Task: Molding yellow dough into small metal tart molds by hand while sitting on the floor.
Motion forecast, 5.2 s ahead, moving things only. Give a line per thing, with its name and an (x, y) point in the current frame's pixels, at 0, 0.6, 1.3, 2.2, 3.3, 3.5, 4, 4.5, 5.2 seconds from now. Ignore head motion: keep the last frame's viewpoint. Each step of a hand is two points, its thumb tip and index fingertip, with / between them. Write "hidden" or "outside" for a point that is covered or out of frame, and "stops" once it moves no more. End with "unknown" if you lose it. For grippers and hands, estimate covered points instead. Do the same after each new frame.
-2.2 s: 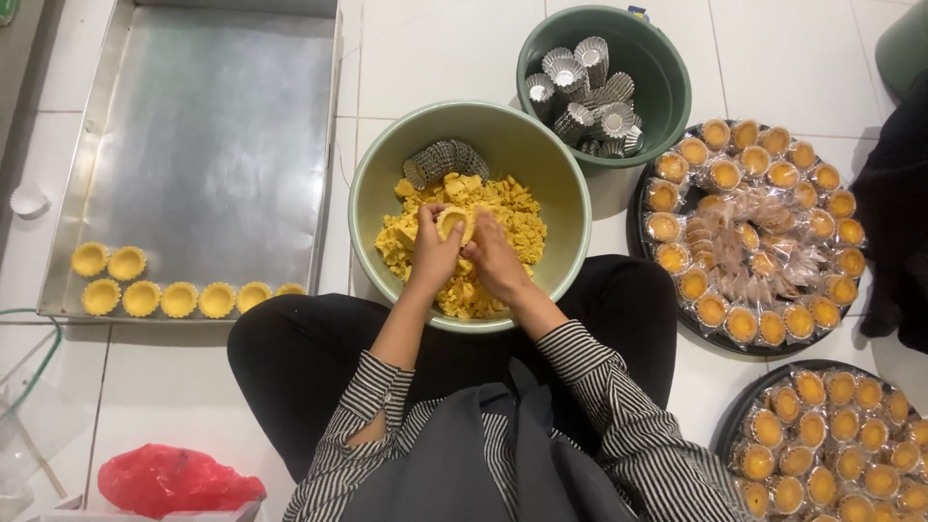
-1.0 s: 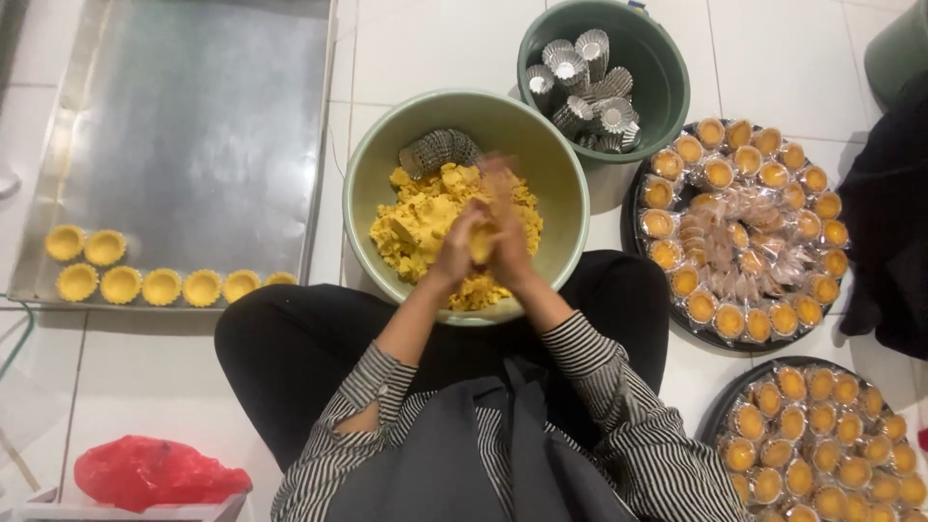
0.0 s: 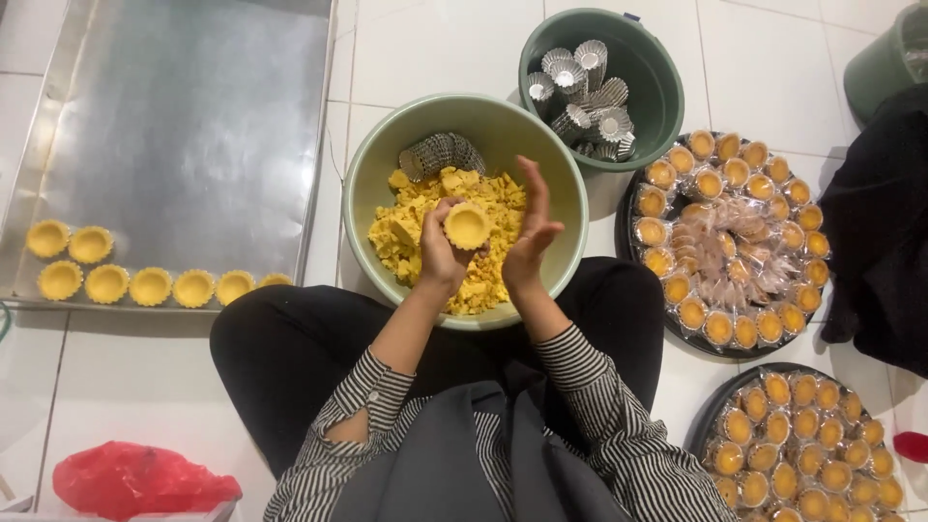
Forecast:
dough-lined tart mold: (467, 226) (471, 234) (466, 244) (458, 265) (408, 224) (403, 225) (407, 228) (410, 229) (415, 228)
left hand: (453, 206)/(474, 203) (444, 210)/(476, 205) (416, 194)/(492, 193) (378, 212)/(482, 189) (337, 202)/(402, 177) (333, 205)/(396, 179) (337, 204)/(402, 181) (338, 204)/(404, 181) (346, 202)/(411, 185)
right hand: (540, 232)/(501, 164) (537, 235)/(484, 173) (501, 207)/(466, 156) (498, 239)/(507, 210) (542, 325)/(544, 254) (556, 327)/(555, 257) (558, 336)/(564, 262) (551, 310)/(567, 255) (530, 228)/(530, 221)

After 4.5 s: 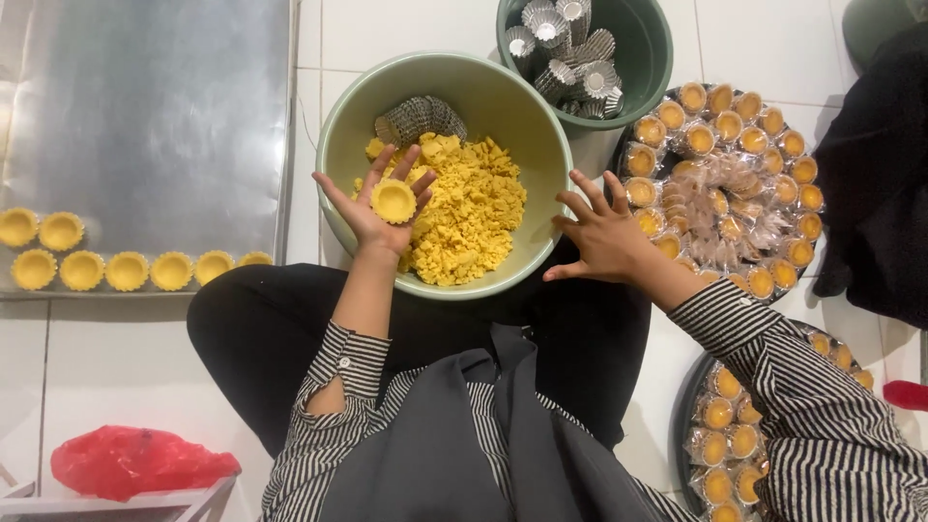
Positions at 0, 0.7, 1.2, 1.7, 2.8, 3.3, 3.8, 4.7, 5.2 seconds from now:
dough-lined tart mold: (393, 202) (398, 200) (410, 198) (439, 202) (454, 189) stops
left hand: (314, 177)/(385, 150) (323, 175)/(392, 154) (333, 176)/(402, 169) (398, 166)/(435, 187) (453, 190)/(450, 174) (451, 191)/(451, 176) (449, 192)/(451, 175) (456, 193)/(456, 176) (454, 195)/(458, 179)
right hand: (543, 280)/(559, 222) (520, 196)/(520, 189) (466, 187)/(473, 169) (449, 193)/(453, 186) (468, 184)/(463, 178) stops

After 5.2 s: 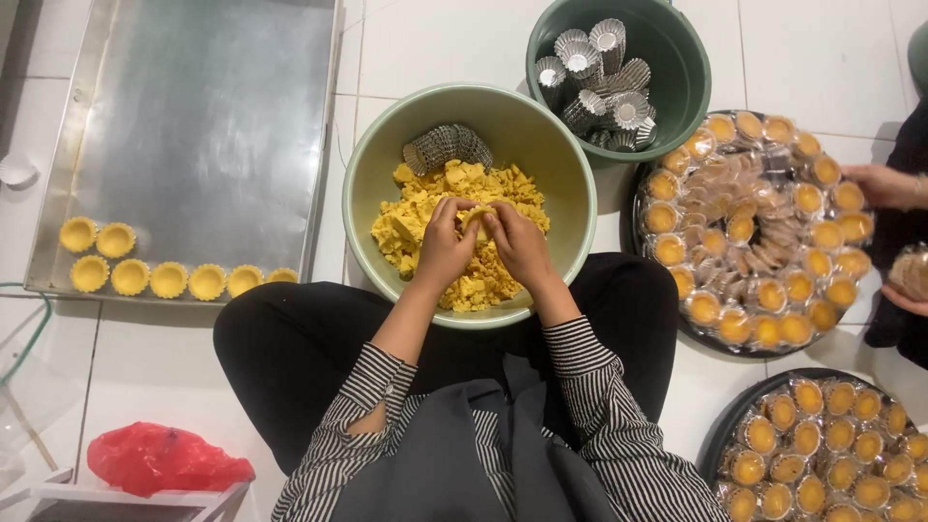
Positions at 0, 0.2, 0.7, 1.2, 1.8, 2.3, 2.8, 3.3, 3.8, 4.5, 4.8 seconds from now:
dough-lined tart mold: (476, 218) (476, 218) (479, 213) (479, 248) (475, 225) (484, 230) (473, 224) (487, 236) (484, 225) (493, 239) (481, 241)
left hand: (476, 222)/(480, 206) (476, 223)/(481, 204) (481, 213)/(485, 197) (440, 197)/(500, 224) (458, 206)/(476, 202) (465, 203)/(490, 199) (457, 201)/(483, 200) (466, 199)/(492, 204) (470, 200)/(492, 203) (475, 205)/(499, 202) (436, 190)/(509, 176)
right hand: (490, 215)/(486, 206) (488, 217)/(485, 205) (493, 212)/(483, 206) (514, 241)/(462, 179) (548, 234)/(498, 158) (578, 237)/(507, 155) (556, 223)/(491, 155) (543, 242)/(502, 159) (552, 249)/(499, 159) (533, 257)/(484, 169) (475, 271)/(457, 171)

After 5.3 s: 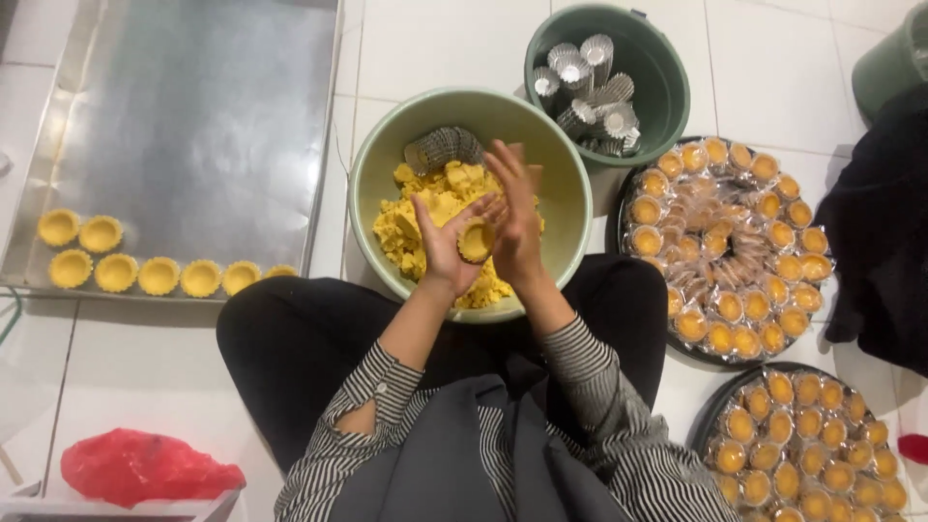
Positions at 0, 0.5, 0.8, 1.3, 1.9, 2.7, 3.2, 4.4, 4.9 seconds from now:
dough-lined tart mold: (476, 239) (473, 233) (488, 221) (494, 224) (497, 224) (498, 227) (498, 227) (489, 232) (479, 225)
left hand: (418, 202)/(497, 201) (403, 188)/(491, 179) (494, 217)/(480, 203) (491, 222)/(495, 208) (494, 227)/(498, 211) (495, 228)/(495, 211) (494, 230)/(499, 212) (471, 199)/(495, 205) (468, 206)/(487, 206)
right hand: (477, 222)/(466, 157) (477, 230)/(486, 206) (499, 218)/(504, 207) (501, 218)/(502, 208) (508, 221)/(503, 212) (510, 224)/(504, 211) (508, 225)/(504, 212) (551, 230)/(516, 161) (557, 236)/(520, 159)

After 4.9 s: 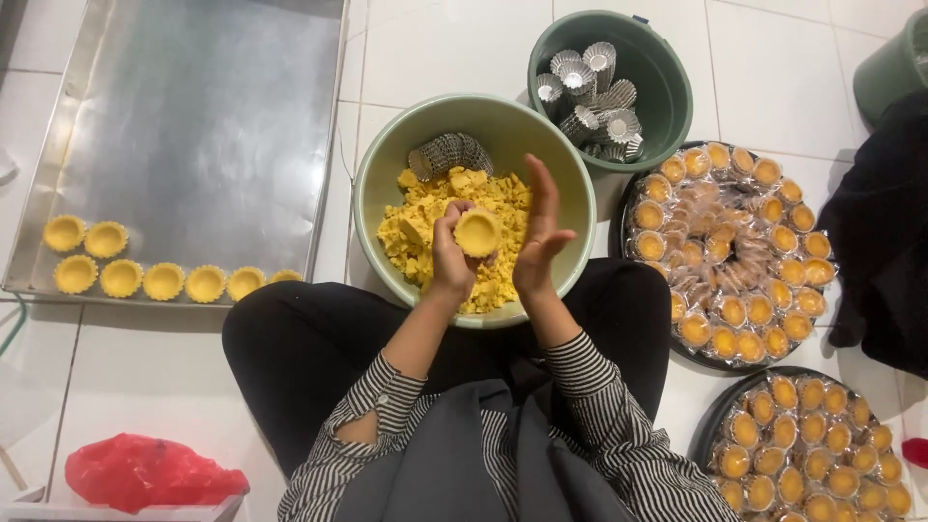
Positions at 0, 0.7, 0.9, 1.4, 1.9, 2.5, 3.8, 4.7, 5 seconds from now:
dough-lined tart mold: (477, 232) (484, 244) (486, 238) (483, 242) (477, 246) hidden (288, 211) (189, 237) (162, 245)
left hand: (466, 213)/(485, 213) (478, 212)/(498, 211) (470, 210)/(489, 213) (473, 211)/(491, 216) (429, 197)/(505, 194) (439, 195)/(512, 201) (291, 208)/(273, 195) (159, 222)/(144, 213) (282, 208)/(259, 187)
right hand: (554, 241)/(517, 167) (530, 262)/(505, 161) (528, 249)/(498, 176) (546, 259)/(508, 164) (542, 232)/(493, 138) (515, 227)/(472, 147) (522, 256)/(523, 242) (532, 249)/(535, 241) (591, 235)/(615, 206)

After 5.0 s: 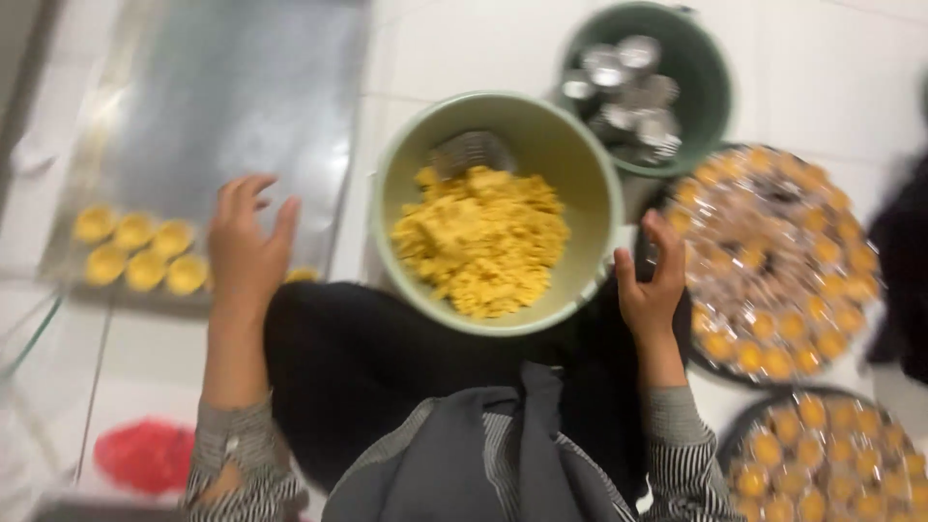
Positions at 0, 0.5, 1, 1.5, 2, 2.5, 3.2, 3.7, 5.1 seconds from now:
empty fluted metal tart mold: hidden hidden hidden hidden (519, 174) (519, 174) (519, 174) hidden (427, 177)
left hand: (296, 205)/(273, 183) (330, 223)/(307, 218) (331, 233)/(313, 232) (385, 194)/(375, 193) (470, 188)/(434, 128) (296, 182)/(363, 146) (366, 135)/(358, 130) (313, 163)/(358, 138) (430, 167)/(426, 159)
right hand: (616, 247)/(645, 218) (630, 250)/(680, 195) (689, 261)/(657, 217) (751, 300)/(727, 266) (717, 279)/(712, 241) (560, 188)/(475, 163) (482, 193)/(485, 171) (427, 153)/(428, 147) (534, 261)/(521, 248)

